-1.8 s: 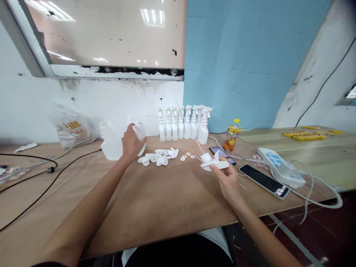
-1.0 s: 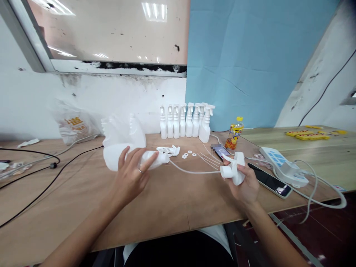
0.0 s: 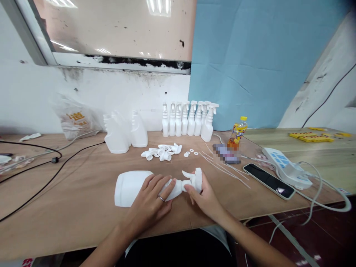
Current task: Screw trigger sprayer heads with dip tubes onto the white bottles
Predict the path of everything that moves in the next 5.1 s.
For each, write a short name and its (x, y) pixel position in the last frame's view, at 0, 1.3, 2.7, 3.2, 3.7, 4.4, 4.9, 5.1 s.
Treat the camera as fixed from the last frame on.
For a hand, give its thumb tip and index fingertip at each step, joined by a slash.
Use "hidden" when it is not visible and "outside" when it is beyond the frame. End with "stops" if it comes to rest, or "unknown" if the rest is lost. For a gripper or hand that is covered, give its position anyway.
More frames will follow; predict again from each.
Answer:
white plastic bottle: (142, 188) (139, 191) (140, 194) (137, 199) (134, 198) (174, 174) (196, 134) (199, 130)
white trigger sprayer with dip tube: (194, 181) (188, 186) (193, 188) (193, 191) (193, 192) (213, 153) (204, 109) (203, 106)
left hand: (167, 196)/(177, 181) (169, 199)/(178, 183) (171, 200)/(177, 186) (174, 200)/(180, 186) (175, 203)/(182, 182) (171, 203)/(177, 188) (175, 205)/(180, 193) (175, 206)/(180, 193)
right hand: (186, 187)/(190, 176) (184, 194)/(188, 178) (183, 194)/(184, 191) (180, 200)/(181, 197) (180, 202)/(181, 195) (183, 185)/(182, 181) unknown

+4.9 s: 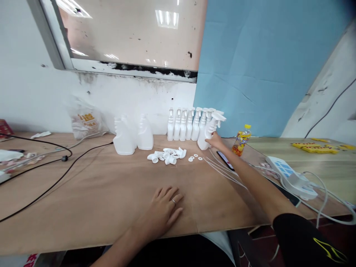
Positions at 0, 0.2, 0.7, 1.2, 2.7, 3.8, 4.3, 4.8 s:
white plastic bottle: (201, 141) (204, 135) stops
white trigger sprayer head: hidden hidden hidden (171, 161) (181, 198) (179, 198) (184, 201) (185, 203)
small white ring gasket: hidden hidden hidden hidden (185, 175) (179, 192) hidden hidden
left hand: (181, 209)/(185, 196) (181, 210)/(185, 197) (181, 210)/(185, 197) (175, 203)/(178, 183) (178, 203)/(179, 185) (178, 202)/(179, 199) (176, 204)/(181, 196) (178, 205)/(184, 199)

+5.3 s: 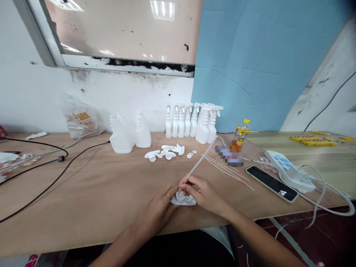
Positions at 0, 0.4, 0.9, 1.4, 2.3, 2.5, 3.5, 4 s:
white plastic bottle: (121, 138) (121, 138) (121, 138) (121, 138) (126, 133) (134, 141) (167, 172) (168, 184)
white trigger sprayer head: (183, 198) (183, 198) (180, 199) (179, 194) (226, 157) (231, 156) (218, 163) (204, 172)
thin translucent dip tube: (199, 162) (200, 170) (189, 168) (176, 167) (184, 144) (187, 142) (201, 165) hidden
left hand: (177, 203)/(183, 189) (177, 203)/(183, 192) (177, 203)/(183, 193) (174, 198)/(178, 185) (132, 143)/(118, 131) (132, 151)/(124, 136) (153, 181)/(162, 164) (158, 192)/(167, 174)
right hand: (181, 184)/(181, 190) (183, 187)/(181, 192) (180, 190)/(184, 195) (178, 196)/(179, 187) (227, 156)/(228, 150) (232, 154)/(234, 149) (219, 162)/(218, 155) (198, 178)/(201, 166)

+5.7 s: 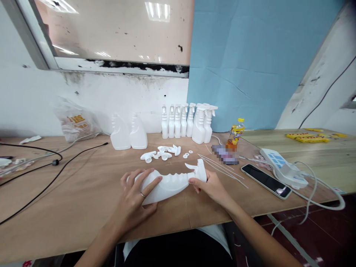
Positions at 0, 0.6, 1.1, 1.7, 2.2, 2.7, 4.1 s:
white plastic bottle: (160, 187) (151, 185) (141, 191) (147, 185) (174, 171) (194, 135) (191, 131)
white trigger sprayer head: (198, 172) (194, 176) (192, 181) (196, 178) (216, 145) (226, 118) (194, 108)
left hand: (152, 194)/(162, 178) (167, 195)/(169, 173) (172, 192)/(179, 176) (174, 195)/(180, 174) (161, 189)/(165, 174) (170, 199)/(174, 187) (173, 203)/(178, 192)
right hand: (189, 179)/(194, 181) (184, 185)/(184, 176) (182, 192)/(182, 185) (188, 187)/(186, 179) (198, 170)/(193, 169) (192, 147)/(198, 136) (174, 154)/(171, 146)

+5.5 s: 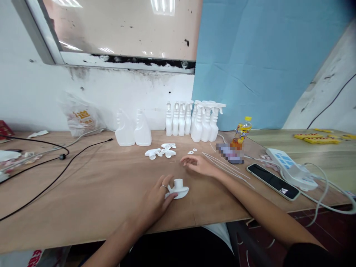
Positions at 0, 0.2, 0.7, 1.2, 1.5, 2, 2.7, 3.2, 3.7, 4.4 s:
small white ring gasket: hidden (189, 154) (188, 159) (187, 162) (179, 186) hidden hidden hidden hidden hidden
thin translucent dip tube: hidden hidden hidden hidden hidden hidden hidden (221, 166) (224, 149) (200, 148)
left hand: (174, 192)/(175, 177) (174, 195)/(179, 182) (178, 196)/(178, 185) (179, 197)/(177, 192) (179, 198)/(178, 191) (176, 199)/(181, 191) (175, 197)/(178, 189) stops
right hand: (188, 166)/(181, 162) (193, 157)/(188, 152) (190, 160)/(184, 159) (185, 167)/(186, 167) (187, 193)/(178, 190) (184, 199)/(180, 193) (218, 165)/(214, 162) (237, 172)/(234, 176) (215, 160)/(214, 161) (185, 160)/(194, 175)

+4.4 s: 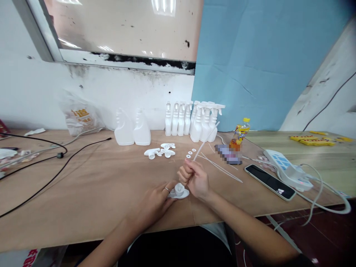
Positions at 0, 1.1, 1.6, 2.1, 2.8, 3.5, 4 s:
white trigger sprayer head: (179, 192) (179, 192) (179, 194) (172, 184) (238, 152) (240, 153) (200, 173)
thin translucent dip tube: (200, 148) (193, 149) (184, 153) (163, 149) (198, 148) (201, 147) hidden
white plastic bottle: (142, 131) (142, 131) (142, 131) (142, 131) (144, 133) (148, 148) (153, 179)
left hand: (175, 197)/(179, 185) (175, 197)/(178, 185) (175, 197)/(176, 192) (173, 189)/(171, 184) (150, 121)/(135, 112) (158, 155)/(166, 141) (167, 188)/(185, 174)
right hand: (186, 159)/(194, 174) (181, 158)/(189, 172) (176, 166)/(184, 179) (185, 178)/(186, 155) (230, 155)/(231, 149) (232, 157)/(230, 151) (195, 182)/(194, 170)

